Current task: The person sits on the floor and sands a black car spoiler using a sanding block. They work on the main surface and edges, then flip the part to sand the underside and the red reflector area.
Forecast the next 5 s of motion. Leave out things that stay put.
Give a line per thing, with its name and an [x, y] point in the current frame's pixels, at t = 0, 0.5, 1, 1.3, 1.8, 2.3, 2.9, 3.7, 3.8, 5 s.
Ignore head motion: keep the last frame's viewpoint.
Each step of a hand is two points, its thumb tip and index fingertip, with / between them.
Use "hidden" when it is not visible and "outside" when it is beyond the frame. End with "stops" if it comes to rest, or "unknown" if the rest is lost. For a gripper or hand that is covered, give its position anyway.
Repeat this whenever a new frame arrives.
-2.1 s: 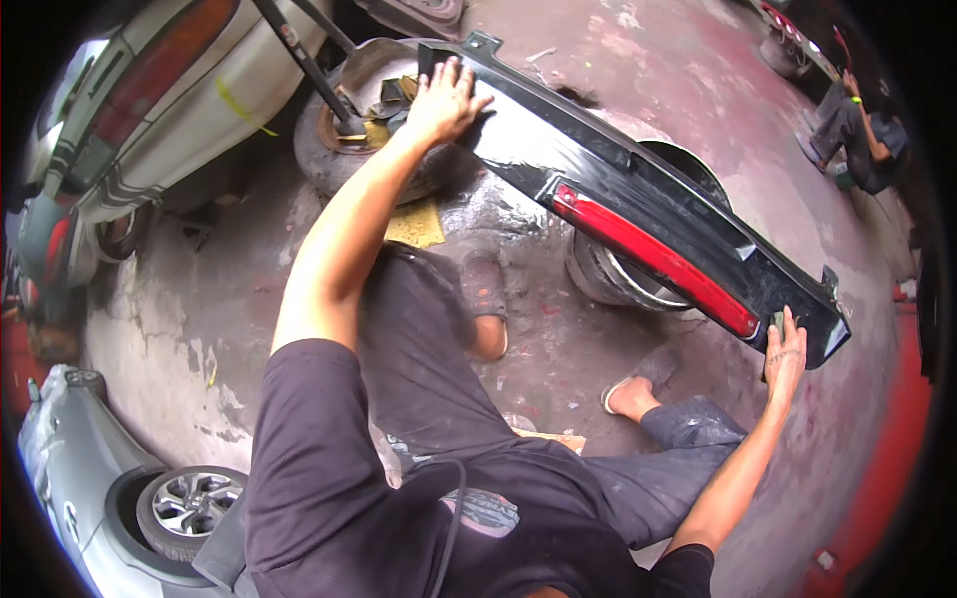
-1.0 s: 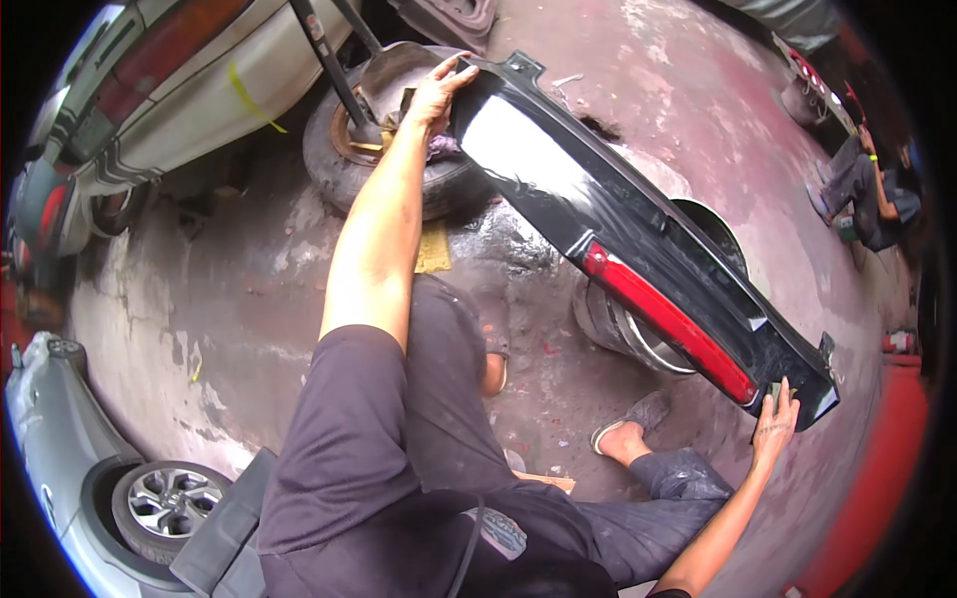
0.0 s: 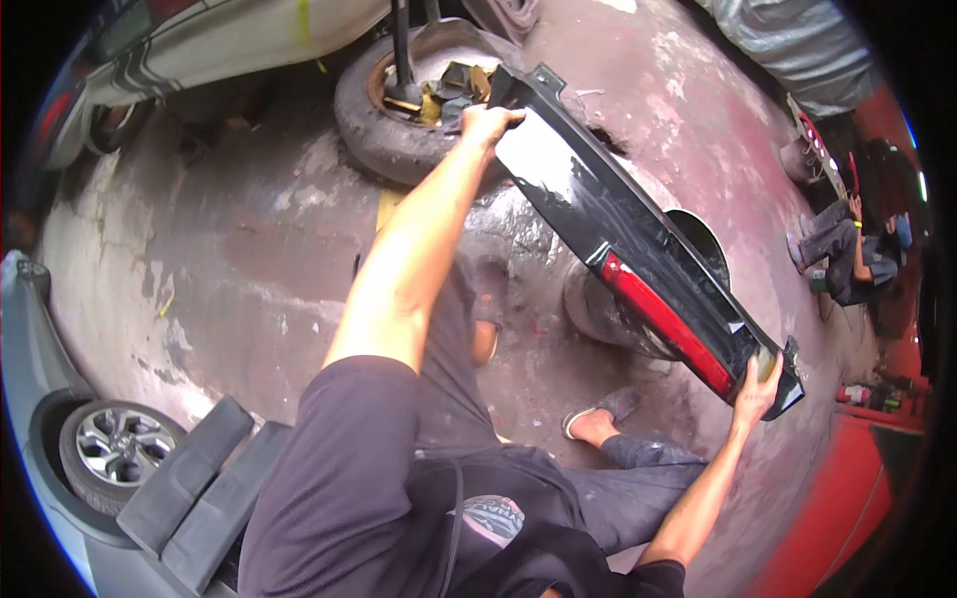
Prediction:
black car spoiler with red reflector: [661, 277] [665, 269] [626, 263] [625, 265] [651, 244] [629, 259] [660, 279] [673, 297] stops
dark sanding block: [764, 363] [524, 159] [501, 90] [495, 86] [473, 151] [680, 205] [750, 441] [790, 404] [766, 419] [755, 439]
left hand: [524, 115]/[514, 108] [523, 171]/[504, 148] [537, 173]/[514, 156] [545, 174]/[515, 155] [526, 170]/[503, 155] [483, 152]/[471, 157] [620, 164]/[626, 137] [744, 348]/[744, 314] [745, 346]/[747, 312] [743, 352]/[745, 322]
right hand: [755, 356]/[778, 348] [526, 177]/[526, 147] [505, 126]/[487, 107] [502, 112]/[486, 97] [482, 160]/[468, 148] [678, 217]/[695, 193] [761, 434]/[768, 433] [787, 400]/[795, 401] [763, 412]/[772, 411] [757, 430]/[768, 428]

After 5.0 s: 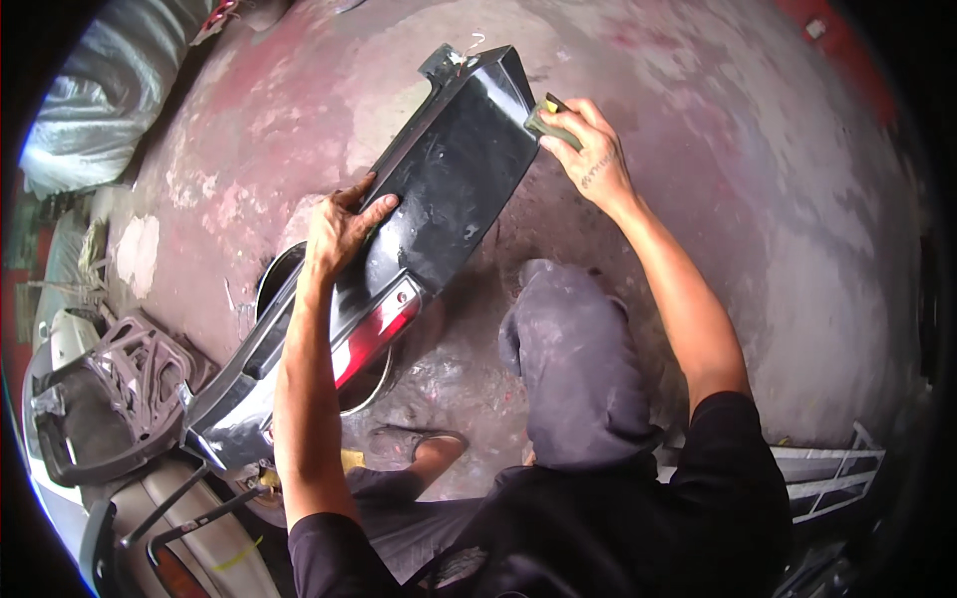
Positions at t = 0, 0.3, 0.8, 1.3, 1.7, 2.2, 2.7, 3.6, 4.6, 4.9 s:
black car spoiler with red reflector: [359, 292] [356, 294] [352, 295] [350, 295] [352, 294] [357, 297] [358, 298] [326, 308] [252, 488] [252, 488]
dark sanding block: [553, 124] [537, 79] [547, 105] [566, 73] [619, 130] [620, 77] [636, 109] [572, 162] [246, 527] [262, 537]
left hand: [395, 202]/[367, 180] [393, 201]/[369, 179] [394, 203]/[368, 178] [396, 200]/[369, 176] [400, 197]/[375, 178] [404, 198]/[378, 179] [401, 195]/[377, 177] [372, 235]/[348, 200] [286, 484]/[223, 472] [282, 501]/[256, 509]
right hand: [536, 124]/[533, 98] [532, 96]/[530, 70] [536, 115]/[532, 92] [576, 78]/[539, 42] [582, 146]/[501, 115] [576, 86]/[504, 59] [593, 130]/[521, 88] [584, 175]/[550, 121] [276, 450]/[248, 416] [367, 403]/[349, 387]

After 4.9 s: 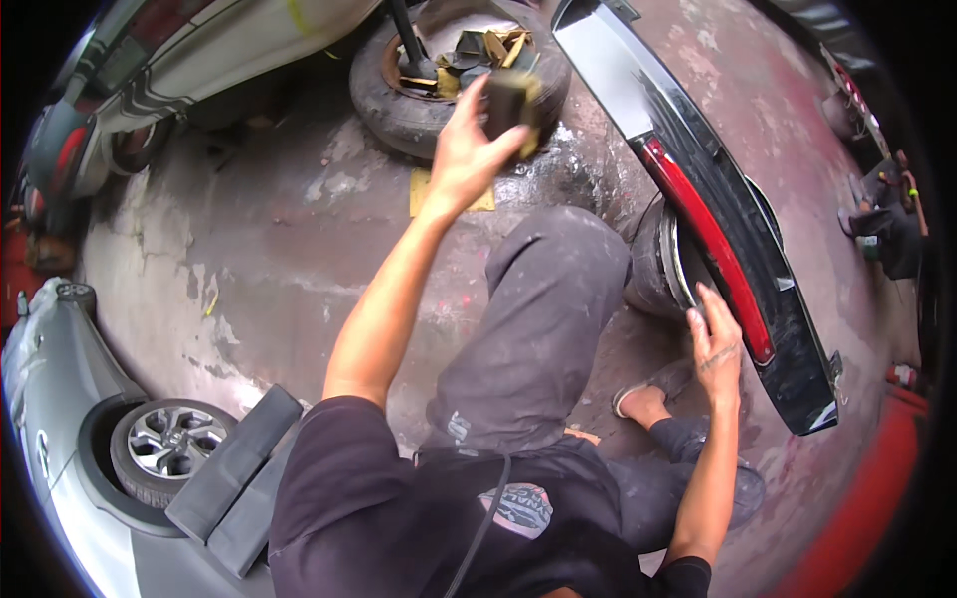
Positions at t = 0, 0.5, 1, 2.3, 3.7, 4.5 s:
black car spoiler with red reflector: [725, 217] [725, 217] [759, 255] [770, 177] [771, 215] [741, 258]
dark sanding block: [510, 108] [445, 188] hidden [609, 155] hidden hidden
gray and yellow sandpaper sheet: hidden hidden hidden hidden [696, 273] [712, 358]
left hand: [527, 139]/[484, 79] [453, 202]/[432, 175] [705, 233]/[735, 206] [764, 227]/[780, 206] [744, 232]/[775, 223] [691, 240]/[728, 246]
right hand: [696, 311]/[703, 286] [685, 293]/[683, 283] [694, 286]/[702, 275] [684, 296]/[685, 285] [693, 273]/[693, 256] [726, 363]/[725, 346]

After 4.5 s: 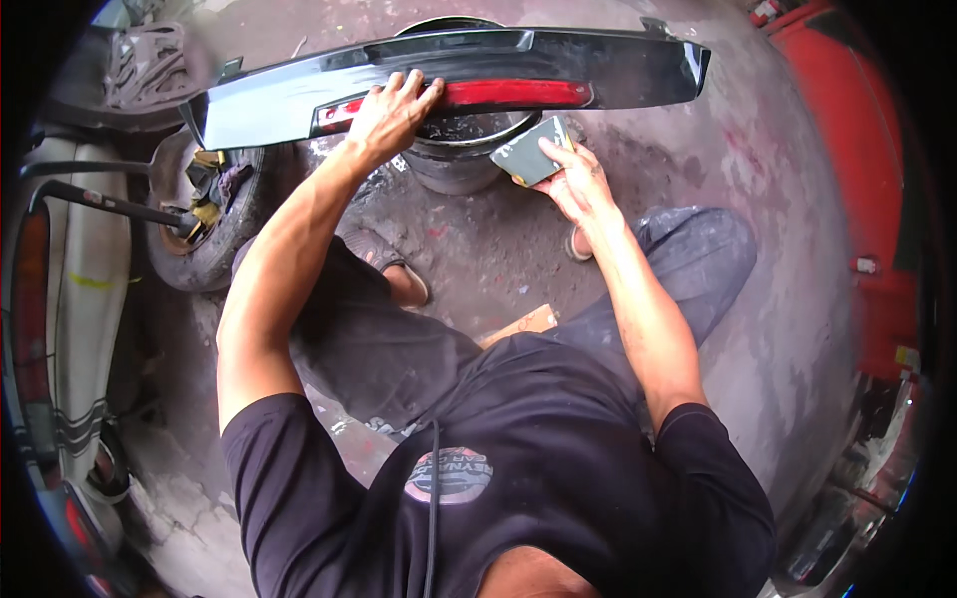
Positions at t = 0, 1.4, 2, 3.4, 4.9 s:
gray and yellow sandpaper sheet: [531, 152] [510, 132] [524, 150] [477, 105] [488, 117]
left hand: [410, 110]/[438, 78] [488, 110]/[484, 111] [495, 119]/[504, 122] [463, 150]/[461, 137] [460, 102]/[470, 122]
right hand: [541, 141]/[533, 133] [518, 195]/[514, 172] [552, 152]/[540, 136] [491, 131]/[461, 102] [506, 148]/[462, 121]

